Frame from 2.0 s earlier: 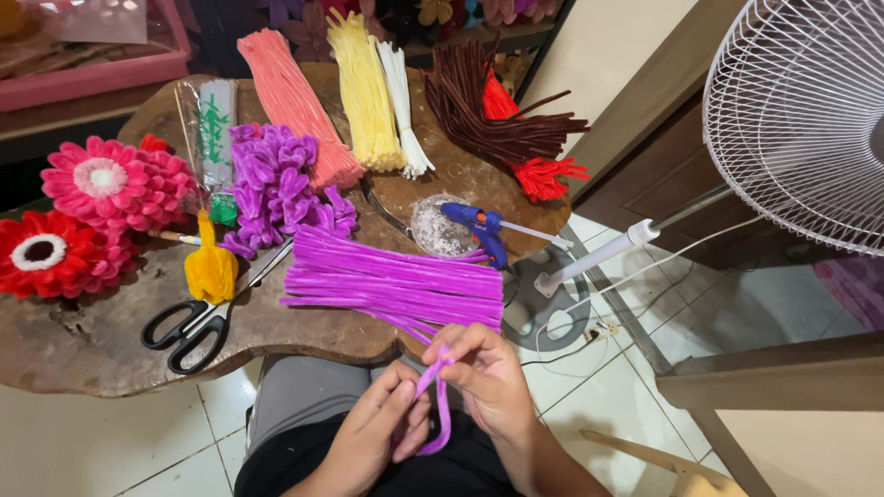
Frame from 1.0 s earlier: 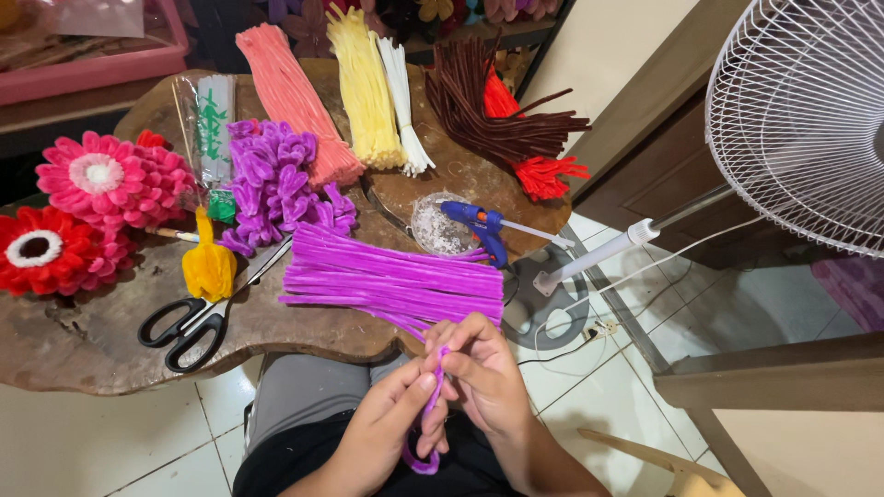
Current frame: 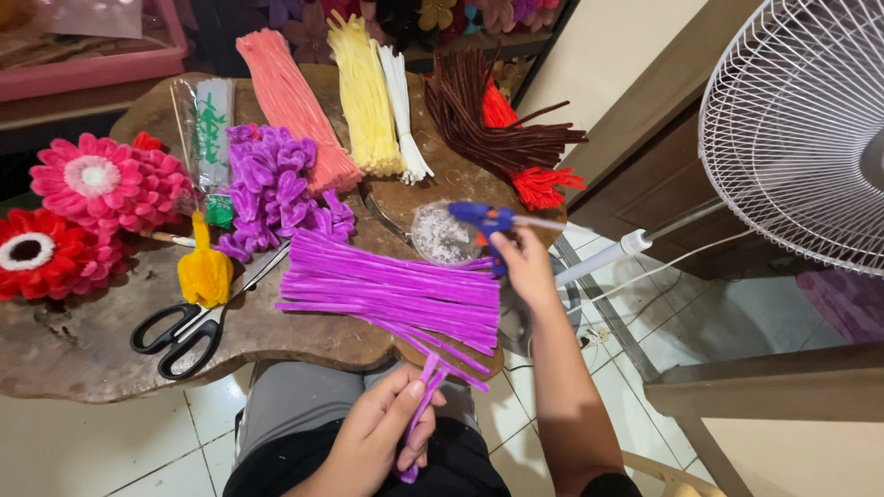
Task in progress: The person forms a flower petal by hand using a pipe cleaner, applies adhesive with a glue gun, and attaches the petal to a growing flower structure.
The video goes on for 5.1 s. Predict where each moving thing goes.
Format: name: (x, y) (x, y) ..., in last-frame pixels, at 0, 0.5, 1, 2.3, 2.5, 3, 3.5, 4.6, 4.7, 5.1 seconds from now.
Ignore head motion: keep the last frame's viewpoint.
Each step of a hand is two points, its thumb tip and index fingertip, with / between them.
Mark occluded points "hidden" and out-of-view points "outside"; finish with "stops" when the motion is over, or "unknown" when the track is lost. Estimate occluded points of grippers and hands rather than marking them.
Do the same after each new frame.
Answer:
purple pipe cleaner: (418, 407) (422, 392) (469, 393) (467, 396) (468, 396) (462, 393) (435, 388) (443, 380) (445, 381) (453, 381)
blue hot glue gun: (488, 222) (572, 242) (612, 336) (604, 338) (608, 336) (596, 270) (477, 230) stops
left hand: (420, 386)/(440, 404) (422, 359)/(445, 379) (461, 387)/(477, 404) (458, 393)/(479, 399) (461, 394)/(478, 404) (451, 388)/(469, 401) (428, 377)/(444, 392) (431, 380)/(448, 385) (434, 381)/(449, 388) (442, 388)/(457, 392)
right hand: (493, 235)/(495, 228) (590, 260)/(563, 244) (628, 357)/(606, 311) (622, 364)/(599, 323) (625, 359)/(607, 324) (601, 283)/(612, 257) (478, 242)/(486, 230) (459, 373)/(460, 370) (463, 371)/(465, 368) (466, 369)/(470, 366)

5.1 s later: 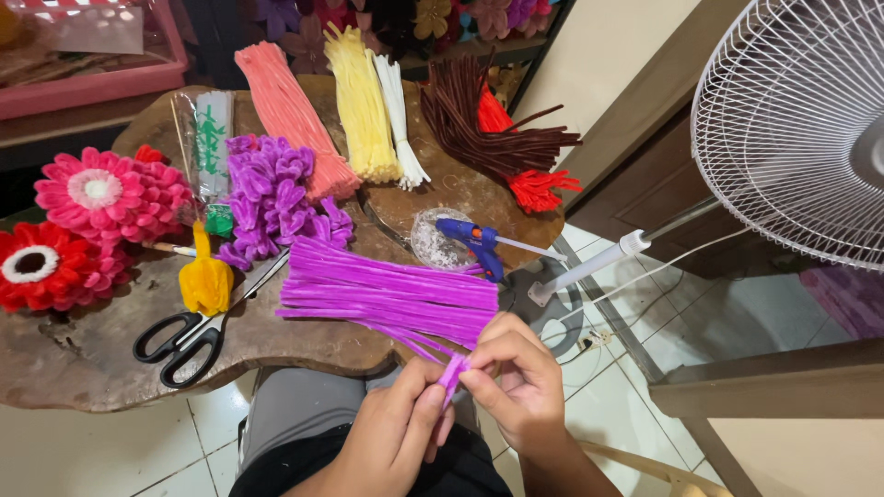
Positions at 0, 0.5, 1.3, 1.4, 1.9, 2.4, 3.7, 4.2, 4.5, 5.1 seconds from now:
purple pipe cleaner: (450, 381) (449, 385) (452, 388) (452, 388) (450, 415) (441, 427) (442, 423) (444, 375) (437, 371) (454, 420)
left hand: (440, 389)/(456, 393) (444, 393)/(458, 405) (453, 403)/(462, 410) (454, 403)/(465, 412) (450, 388)/(461, 429) (446, 390)/(460, 424) (445, 386)/(469, 423) (458, 387)/(447, 349) (439, 372)/(437, 365) (438, 380)/(453, 376)
right hand: (463, 370)/(467, 366) (463, 368)/(475, 360) (465, 372)/(458, 366) (467, 373)/(458, 367) (462, 379)/(457, 375) (466, 380)/(464, 375) (463, 374)/(468, 352) (461, 360)/(462, 344) (444, 361)/(449, 342) (471, 373)/(457, 347)

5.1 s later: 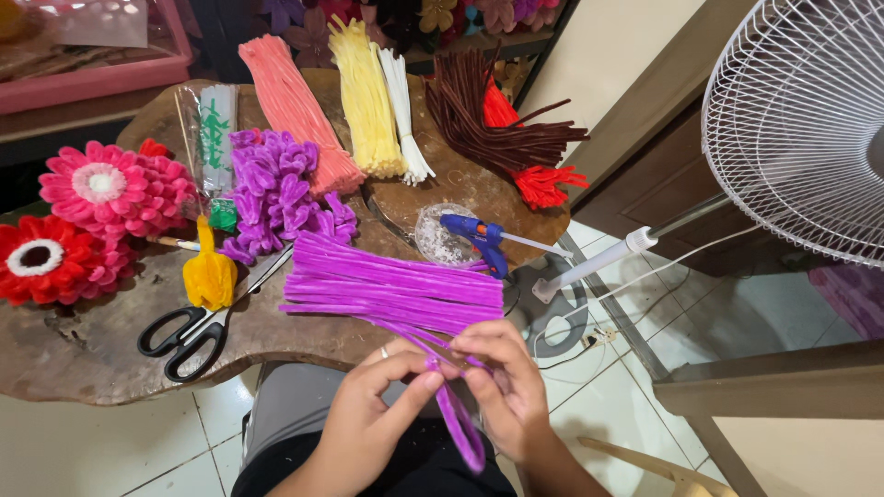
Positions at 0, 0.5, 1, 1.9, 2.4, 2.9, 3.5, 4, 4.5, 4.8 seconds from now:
purple pipe cleaner: (456, 418) (439, 422) (437, 370) (422, 408) (431, 381) (420, 408) (483, 417) (492, 428) (488, 402) (494, 413)
left hand: (440, 377)/(455, 374) (438, 380)/(436, 387) (435, 377)/(427, 369) (433, 381)/(431, 382) (416, 367)/(407, 368) (430, 375)/(419, 377) (495, 436)/(477, 414) (496, 420)/(482, 414) (497, 408)/(481, 407) (506, 419)/(486, 418)
right hand: (474, 371)/(459, 345) (452, 368)/(437, 362) (428, 377)/(440, 358) (452, 375)/(459, 348) (429, 386)/(428, 369) (437, 393)/(426, 393) (483, 446)/(467, 487) (499, 432)/(467, 468) (541, 393)/(504, 364) (506, 415)/(498, 396)

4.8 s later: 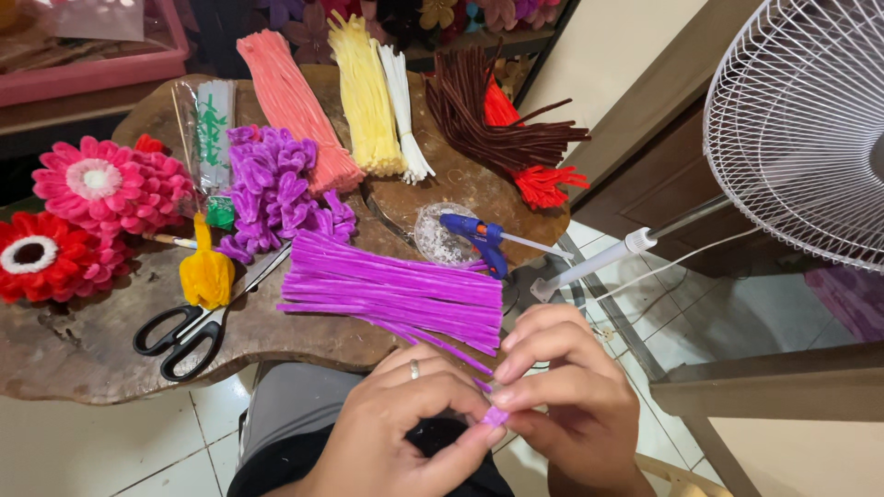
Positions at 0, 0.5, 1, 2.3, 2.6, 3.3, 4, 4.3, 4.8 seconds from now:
purple pipe cleaner: (495, 417) (477, 456) (489, 448) (407, 349) (406, 350) (411, 351) (410, 349) (412, 353) (401, 369)
left hand: (507, 422)/(486, 422) (501, 441)/(499, 415) (496, 432)/(502, 423) (361, 318)/(368, 309) (364, 337)/(363, 320) (364, 338)/(366, 325) (375, 317)/(377, 308) (375, 318)/(375, 310) (364, 335)/(364, 327)
right hand: (507, 419)/(499, 400) (519, 406)/(506, 399) (493, 393)/(486, 398) (450, 396)/(454, 388) (459, 389)/(474, 382) (460, 388)/(486, 368) (445, 400)/(454, 391) (441, 409)/(463, 400) (425, 435)/(464, 421)

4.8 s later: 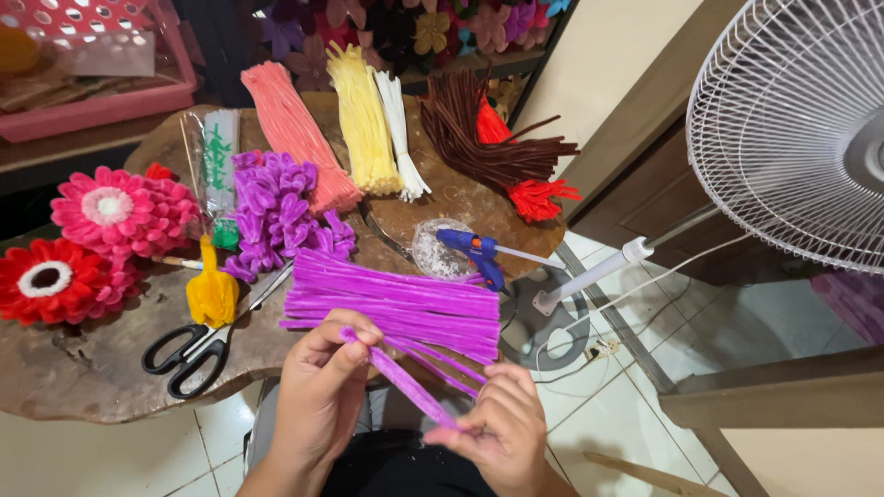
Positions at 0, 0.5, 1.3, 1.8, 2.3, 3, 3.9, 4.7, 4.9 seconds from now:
purple pipe cleaner: (401, 380) (384, 362) (421, 396) (451, 414) (455, 425) (453, 431) (453, 435) (456, 422) (434, 394)
left hand: (364, 347)/(363, 339) (336, 318)/(341, 314) (412, 354)/(407, 345) (440, 398)/(441, 393) (454, 413)/(450, 411) (453, 420)/(450, 415) (455, 424)/(446, 420) (456, 411)/(460, 397) (457, 408)/(457, 367)
right hand: (425, 444)/(464, 431) (386, 429)/(388, 438) (437, 466)/(422, 445) (455, 424)/(465, 404) (459, 419)/(465, 396) (461, 434)/(467, 416) (463, 423)/(465, 419) (461, 399)/(456, 398) (453, 377)/(451, 372)

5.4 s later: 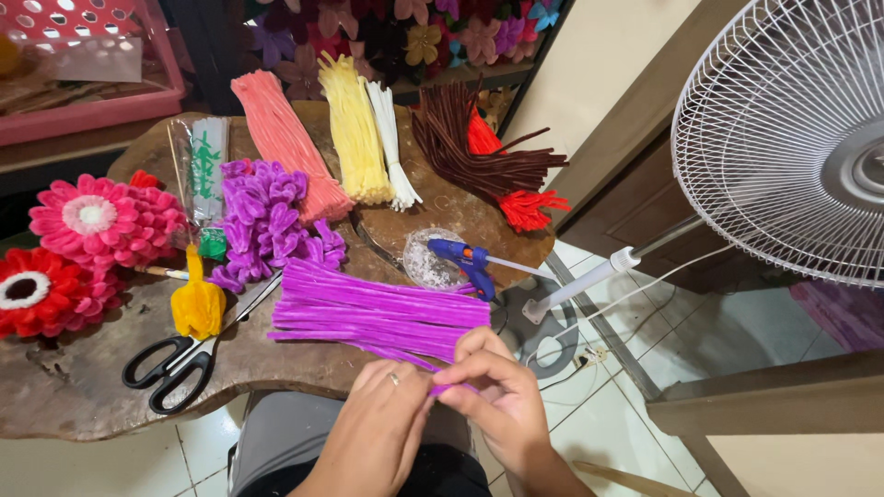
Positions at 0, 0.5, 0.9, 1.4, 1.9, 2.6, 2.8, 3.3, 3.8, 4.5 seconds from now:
purple pipe cleaner: (442, 389) (445, 387) (415, 373) (398, 374) (410, 372) (436, 387) (437, 388) (444, 402) (447, 398) (446, 394)
left hand: (430, 400)/(432, 398) (426, 398)/(435, 389) (443, 399)/(459, 368) (431, 397)/(432, 381) (413, 396)/(418, 389) (428, 425)/(425, 418) (431, 425)/(424, 418) (437, 432)/(430, 429) (438, 430)/(432, 424) (431, 427)/(430, 427)
right hand: (443, 392)/(439, 380) (450, 395)/(452, 386) (461, 389)/(466, 390) (432, 398)/(436, 396) (440, 397)/(447, 366) (450, 382)/(457, 383) (449, 383)/(463, 369) (460, 382)/(452, 369) (459, 388)/(447, 371) (430, 412)/(432, 405)

